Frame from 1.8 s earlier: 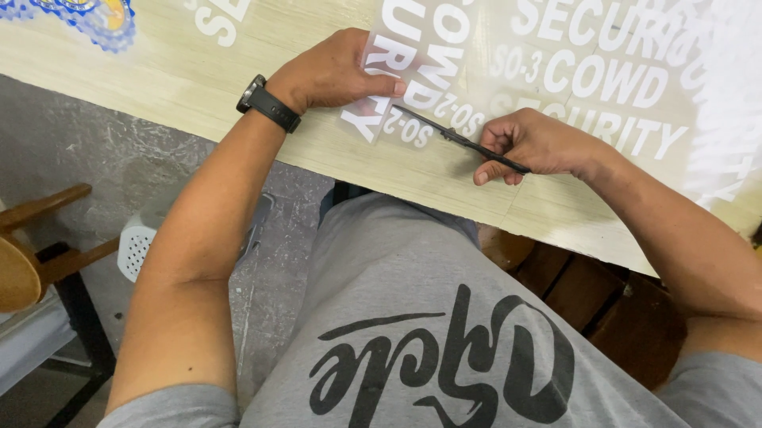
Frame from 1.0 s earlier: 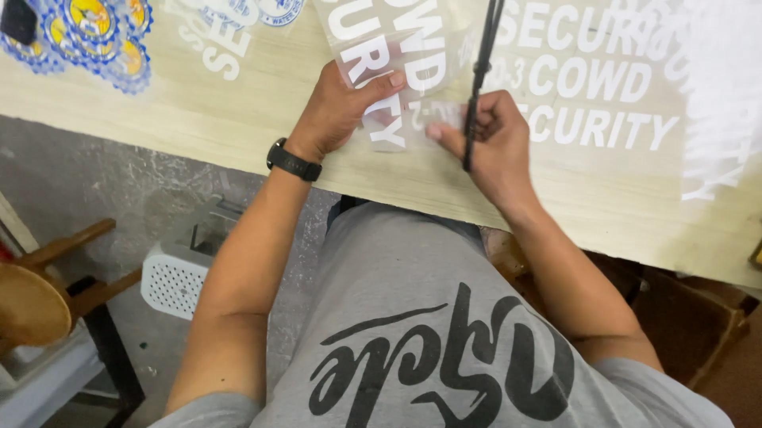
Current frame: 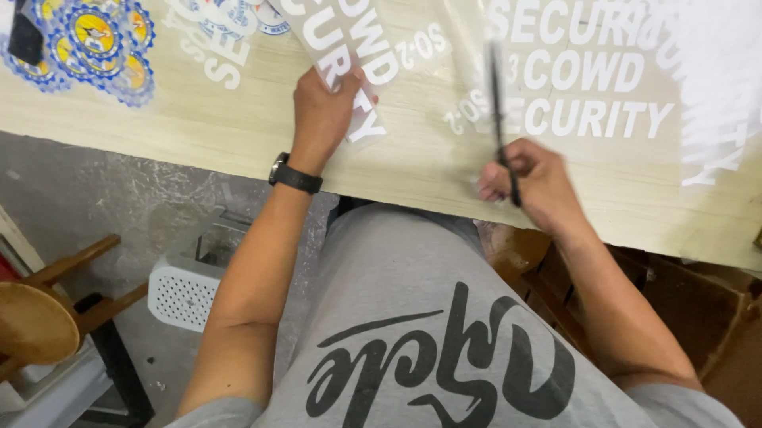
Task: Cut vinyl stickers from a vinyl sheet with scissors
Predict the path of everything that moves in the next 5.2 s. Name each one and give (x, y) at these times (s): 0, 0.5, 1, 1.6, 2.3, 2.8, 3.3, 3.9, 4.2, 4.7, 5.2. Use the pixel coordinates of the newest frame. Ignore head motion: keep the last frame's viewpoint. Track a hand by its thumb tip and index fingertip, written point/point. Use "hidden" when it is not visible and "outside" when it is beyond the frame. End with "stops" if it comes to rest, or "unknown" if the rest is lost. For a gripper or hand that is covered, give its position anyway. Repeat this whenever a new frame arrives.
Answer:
black scissors: (499, 119) (427, 121) (424, 119) (425, 117) (427, 109) (422, 100) (417, 86) (420, 71) (420, 77) (484, 44) (587, 29)
COWD SECURITY vinyl sticker: (345, 38) (337, 44) (336, 45) (339, 49) (351, 54) (349, 56) (347, 58) (353, 64) (361, 86) (255, 6) (249, 3)
small SO-2 vinyl sticker: (421, 49) (420, 53) (425, 57) (426, 58) (439, 62) (442, 72) (444, 77) (444, 82) (442, 87) (439, 97) (454, 92)
left hand: (355, 71)/(363, 67) (359, 77)/(360, 64) (360, 80)/(362, 66) (363, 81)/(364, 66) (394, 90)/(378, 79) (397, 103)/(384, 95) (393, 117)/(384, 104) (391, 134)/(383, 114) (379, 136)/(372, 115) (237, 16)/outside (457, 98)/(442, 61)
right hand: (479, 169)/(493, 168) (421, 161)/(446, 167) (418, 160)/(441, 165) (419, 158)/(445, 165) (418, 156)/(436, 157) (410, 144)/(425, 145) (406, 130)/(420, 131) (408, 116)/(421, 119) (405, 116)/(420, 117) (457, 91)/(490, 104) (540, 56)/(567, 77)

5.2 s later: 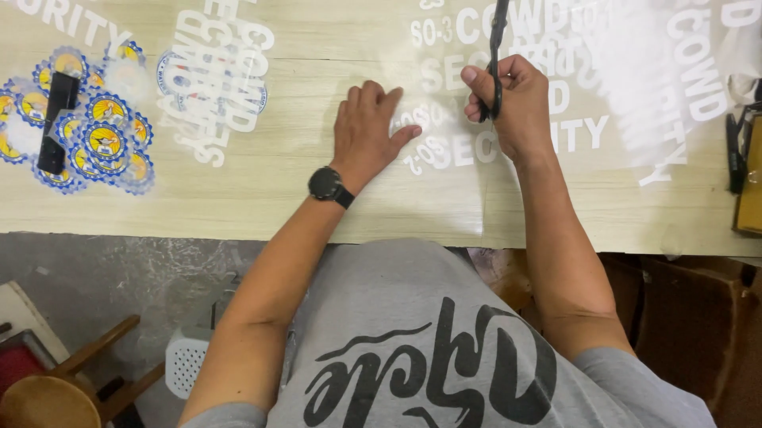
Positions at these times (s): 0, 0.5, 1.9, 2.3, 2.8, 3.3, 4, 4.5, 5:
black scissors: (495, 42) (426, 46) (368, 118) (354, 105) (356, 101) (364, 84) (455, 48) (407, 48) outside
small SO-2 vinyl sticker: (426, 157) (426, 157) (426, 157) (426, 157) (426, 157) (426, 157) (426, 157) (356, 127) (327, 60)
small SO-2 vinyl sticker: (411, 119) (364, 122) (298, 52) (306, 56) (308, 55) (314, 67) hidden hidden hidden
left hand: (411, 122)/(392, 93) (373, 119)/(366, 96) (283, 41)/(292, 42) (288, 43)/(294, 43) (292, 42)/(299, 41) (297, 54)/(300, 52) (389, 140)/(366, 109) (369, 138)/(355, 115) (319, 44)/(318, 32)
right hand: (464, 71)/(492, 84) (398, 113)/(429, 82) (364, 172)/(375, 152) (348, 157)/(363, 140) (350, 156)/(369, 143) (356, 141)/(376, 129) (420, 88)/(440, 93) (391, 104)/(415, 99) (361, 73)/(391, 57)

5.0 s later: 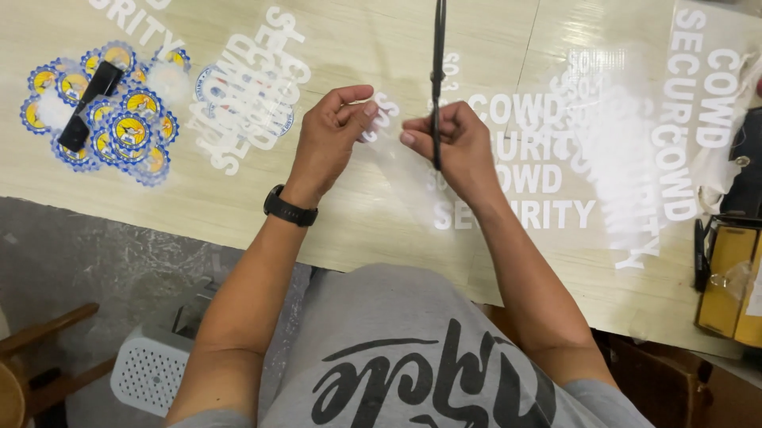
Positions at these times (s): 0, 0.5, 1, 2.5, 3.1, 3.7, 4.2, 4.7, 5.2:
black scissors: (437, 77) (422, 79) (501, 85) (472, 96) (437, 227) (421, 196) (419, 190) (433, 190) (431, 183)
small SO-2 vinyl sticker: (379, 119) (268, 93) hidden hidden hidden hidden hidden hidden hidden
clear vinyl sheet with white lettering: (514, 146) (514, 146) (511, 135) (445, 133) (480, 90) (476, 97) (477, 98) (472, 106) (449, 96)
small SO-3 vinyl sticker: (451, 70) (451, 70) (451, 70) (347, 141) (400, 132) (397, 147) (396, 150) (393, 161) (380, 164)
small SO-3 vinyl sticker: (453, 106) (453, 106) (453, 106) (374, 167) (437, 136) (433, 150) (434, 156) (434, 163) (417, 163)
left hand: (375, 104)/(374, 92) (285, 92)/(282, 83) (332, 82)/(333, 63) (356, 147)/(352, 142) (409, 133)/(404, 128) (410, 149)/(401, 142) (409, 155)/(401, 146) (406, 166)/(400, 146) (393, 172)/(382, 139)
right hand: (405, 135)/(434, 127) (406, 129)/(426, 124) (482, 122)/(516, 127) (472, 130)/(492, 118) (437, 240)/(435, 259) (412, 213)/(417, 235) (410, 214)/(419, 230) (429, 203)/(442, 222) (434, 208)/(453, 214)

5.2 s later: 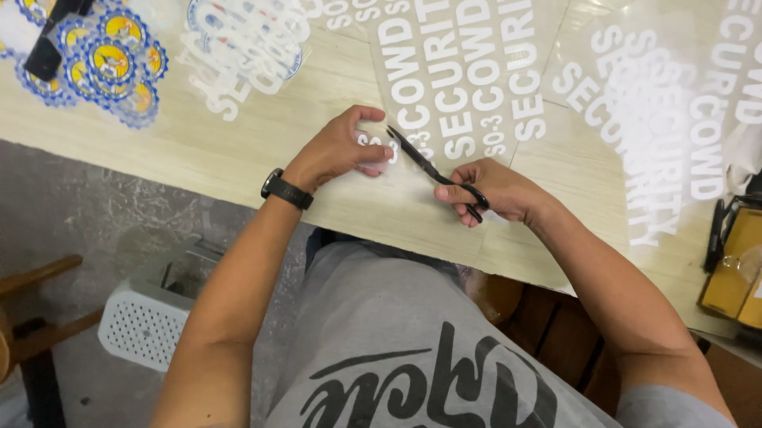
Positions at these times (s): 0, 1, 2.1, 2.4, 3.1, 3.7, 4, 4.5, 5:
black scissors: (431, 170) (488, 116) (418, 90) (415, 89) (416, 82) (502, 47) (488, 57) (428, 11) (452, 50)
clear vinyl sheet with white lettering: (458, 71) (468, 113) (459, 128) stops
small SO-3 vinyl sticker: (377, 146) (353, 110) (377, 22) (376, 22) (382, 32) (273, 57) (292, 60) (359, 70) (373, 7)
small SO-3 vinyl sticker: (419, 151) (423, 212) stops
left hand: (391, 155)/(380, 116) (363, 110)/(351, 91) (384, 15)/(386, 31) (384, 17)/(384, 33) (391, 29)/(391, 41) (280, 58)/(262, 37) (290, 52)/(300, 37) (377, 65)/(380, 26) (384, 15)/(368, 45)
right hand: (433, 198)/(453, 204) (469, 158)/(505, 149) (396, 148)/(417, 129) (395, 147)/(416, 132) (391, 136)/(416, 127) (475, 97)/(508, 101) (459, 107)/(494, 105) (395, 79)/(424, 72) (425, 111)/(448, 104)

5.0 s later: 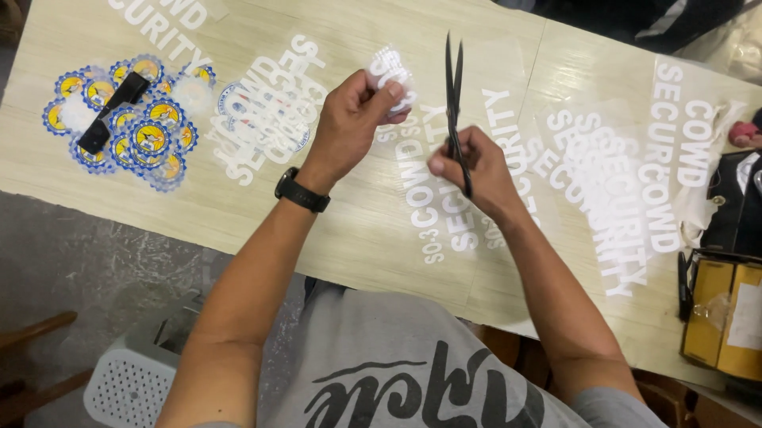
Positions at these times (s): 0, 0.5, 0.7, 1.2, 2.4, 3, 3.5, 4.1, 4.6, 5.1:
black scissors: (452, 113) (437, 144) (438, 146) (440, 144) (476, 167) (470, 138) (460, 141) (464, 190) (425, 232) (419, 217)
clear vinyl sheet with white lettering: (458, 172) (458, 172) (458, 172) (458, 172) (458, 172) (464, 152) (468, 141) (470, 138) stops
small SO-3 vinyl sticker: (391, 81) (407, 90) (409, 96) (417, 106) hidden hidden hidden hidden hidden hidden
small SO-3 vinyl sticker: (433, 246) (433, 246) (433, 246) (433, 246) (433, 246) (418, 214) (407, 189) (412, 177) (430, 174) (429, 180)
left hand: (399, 86)/(385, 108) (412, 99)/(393, 119) (414, 102)/(405, 116) (425, 111)/(420, 116) (390, 130)/(378, 110) (415, 190)/(409, 154) (408, 187)/(388, 178) (402, 175)/(397, 175) (418, 170)/(412, 170) (415, 176)/(408, 171)
right hand: (430, 161)/(450, 155) (422, 195)/(448, 183) (422, 195)/(450, 184) (423, 193)/(445, 182) (458, 192)/(492, 178) (454, 171)/(487, 160) (447, 173)/(478, 159) (443, 225)/(457, 230) (413, 236)/(409, 263) (403, 223)/(402, 247)

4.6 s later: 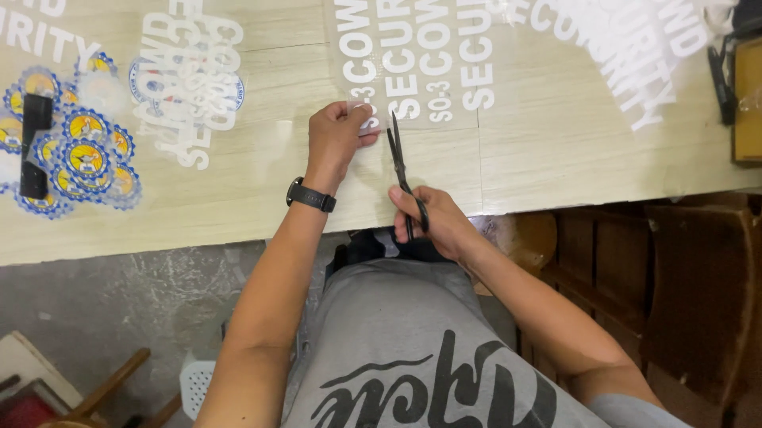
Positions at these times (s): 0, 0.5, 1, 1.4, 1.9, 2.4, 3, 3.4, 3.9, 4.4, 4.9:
black scissors: (401, 174) (389, 160) (388, 154) (387, 157) (411, 151) (400, 131) (393, 135) (390, 138) (379, 140) (376, 140) (380, 125)
clear vinyl sheet with white lettering: (411, 42) (411, 43) (411, 50) (404, 55) (396, 67) (403, 70) (392, 65) stops
small SO-3 vinyl sticker: (364, 109) (365, 115) (365, 122) (365, 130) (348, 144) (349, 151) (344, 150) (343, 154) (342, 157) (341, 158) (327, 159)
left hand: (369, 107)/(365, 109) (369, 115)/(362, 112) (372, 124)/(364, 120) (369, 123)/(363, 123) (347, 133)/(348, 136) (349, 145)/(351, 149) (349, 135)/(353, 142) (351, 138)/(354, 143) (352, 141)/(356, 147) (355, 143)/(359, 153) (330, 154)/(330, 154)
right hand: (389, 184)/(399, 212) (373, 174)/(386, 198) (373, 169)/(387, 190) (372, 171)/(387, 191) (417, 166)/(439, 176) (422, 153)/(442, 144) (417, 158)/(436, 149) (417, 165)/(432, 152) (407, 167)/(419, 152) (401, 163)/(415, 153) (411, 157)/(422, 136)

